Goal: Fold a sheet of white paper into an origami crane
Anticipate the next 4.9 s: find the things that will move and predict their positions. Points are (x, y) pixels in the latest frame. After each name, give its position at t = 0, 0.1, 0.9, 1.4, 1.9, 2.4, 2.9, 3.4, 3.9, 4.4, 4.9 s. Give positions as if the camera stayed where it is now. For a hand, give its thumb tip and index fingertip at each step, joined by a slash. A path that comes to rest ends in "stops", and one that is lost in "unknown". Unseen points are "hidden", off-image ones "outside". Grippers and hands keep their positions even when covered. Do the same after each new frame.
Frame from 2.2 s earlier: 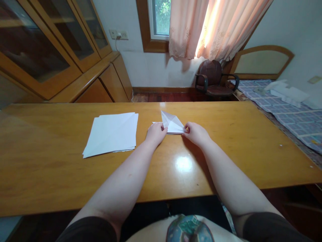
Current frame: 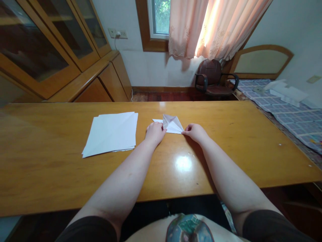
folded white origami paper: (171, 126) (171, 126) (177, 136) (176, 136) (174, 136) (172, 135) (172, 135) (172, 136) (173, 138) (175, 141) (176, 139)
left hand: (165, 129)/(163, 131) (165, 129)/(163, 130) (174, 133)/(169, 135) (173, 134)/(170, 132) (171, 134)/(170, 127) (171, 134)/(170, 129) (172, 134)/(171, 128) (172, 133)/(172, 128) (176, 135)/(171, 138) (176, 138)/(173, 140) (175, 138)/(177, 129)
right hand: (182, 133)/(187, 133) (182, 134)/(187, 133) (178, 131)/(179, 131) (179, 132)/(180, 133) (180, 132)/(178, 131) (179, 135)/(179, 135) (177, 135)/(180, 135) (175, 136)/(180, 135) (174, 133)/(179, 136) (176, 132)/(174, 132) (178, 130)/(177, 128)

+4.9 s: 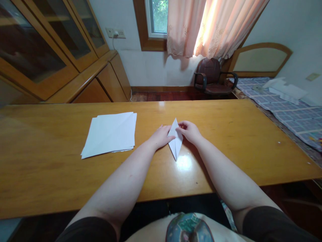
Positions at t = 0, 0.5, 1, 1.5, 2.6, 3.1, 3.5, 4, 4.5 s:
folded white origami paper: (176, 138) (172, 137) (175, 135) (172, 136) (174, 136) (174, 135) (176, 134) (175, 135) (171, 131)
left hand: (175, 138)/(176, 129) (172, 134)/(172, 134) (178, 145)/(176, 131) (171, 137)/(171, 127) (169, 139)/(174, 133) (171, 142)/(174, 133) (171, 143)/(174, 133) (172, 140)/(175, 133) (173, 137)/(171, 127)
right hand: (177, 129)/(177, 127) (177, 135)/(178, 133) (177, 136)/(177, 128) (177, 135)/(174, 125) (176, 133)/(176, 123) (177, 135)/(179, 121) (179, 137)/(182, 120) (177, 132)/(181, 120) (173, 138)/(171, 129)

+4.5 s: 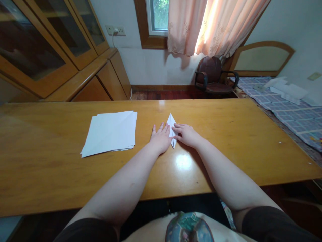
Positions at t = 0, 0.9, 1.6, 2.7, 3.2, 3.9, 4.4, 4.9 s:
folded white origami paper: (172, 130) (172, 130) (172, 131) (172, 130) (172, 130) (172, 130) (172, 131) (165, 124)
left hand: (173, 136)/(171, 126) (175, 143)/(171, 127) (175, 147)/(171, 127) (174, 147)/(170, 127) (174, 148)/(171, 127) (174, 145)/(171, 127) (174, 145)/(171, 127) (173, 136)/(170, 133)

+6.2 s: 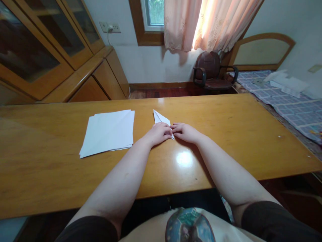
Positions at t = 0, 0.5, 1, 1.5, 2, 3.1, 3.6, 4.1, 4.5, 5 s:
left hand: (172, 137)/(172, 137) (171, 137)/(172, 137) (172, 137)/(171, 136) (173, 136)/(172, 136) (173, 136)/(171, 136) (171, 136)/(171, 134) (170, 137)/(170, 127) (167, 131)/(169, 125) (170, 137)/(171, 129) (169, 134)/(170, 127)
right hand: (175, 135)/(167, 135) (174, 135)/(167, 136) (174, 137)/(168, 136) (171, 138)/(169, 135) (171, 138)/(169, 135) (173, 139)/(170, 135) (172, 140)/(169, 127) (173, 140)/(170, 128) stops

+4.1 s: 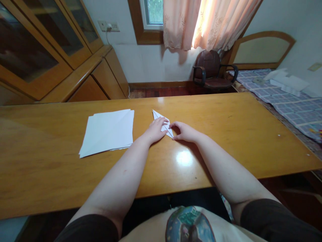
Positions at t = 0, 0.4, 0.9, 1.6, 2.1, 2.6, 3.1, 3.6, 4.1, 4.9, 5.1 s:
folded white origami paper: (164, 124) (164, 124) (163, 124) (163, 124) (164, 124) (164, 124) (165, 123) (171, 128) stops
left hand: (167, 131)/(169, 124) (170, 136)/(170, 128) (169, 133)/(170, 126) (171, 135)/(170, 126) (171, 135)/(169, 126) (171, 135)/(170, 126) (171, 133)/(164, 116) (171, 133)/(169, 120) (167, 129)/(165, 124) (173, 135)/(174, 132) (170, 133)/(170, 131)
right hand: (173, 139)/(169, 128) (172, 139)/(170, 128) (172, 136)/(170, 129) (172, 138)/(170, 129) (174, 138)/(170, 129) (174, 137)/(170, 128) (173, 135)/(169, 127) (174, 128)/(174, 120) (175, 126)/(174, 121) (176, 129)/(172, 123) (177, 133)/(175, 125)

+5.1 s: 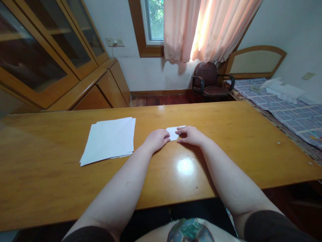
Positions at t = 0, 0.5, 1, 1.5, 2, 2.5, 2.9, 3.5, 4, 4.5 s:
right hand: (178, 141)/(175, 132) (177, 140)/(177, 136) (177, 136)/(177, 137) (175, 137)/(177, 138) (175, 137)/(177, 138) (175, 137)/(178, 138) (179, 139)/(182, 138) (176, 138)/(179, 138) (186, 135)/(190, 135) (171, 135)/(175, 138)

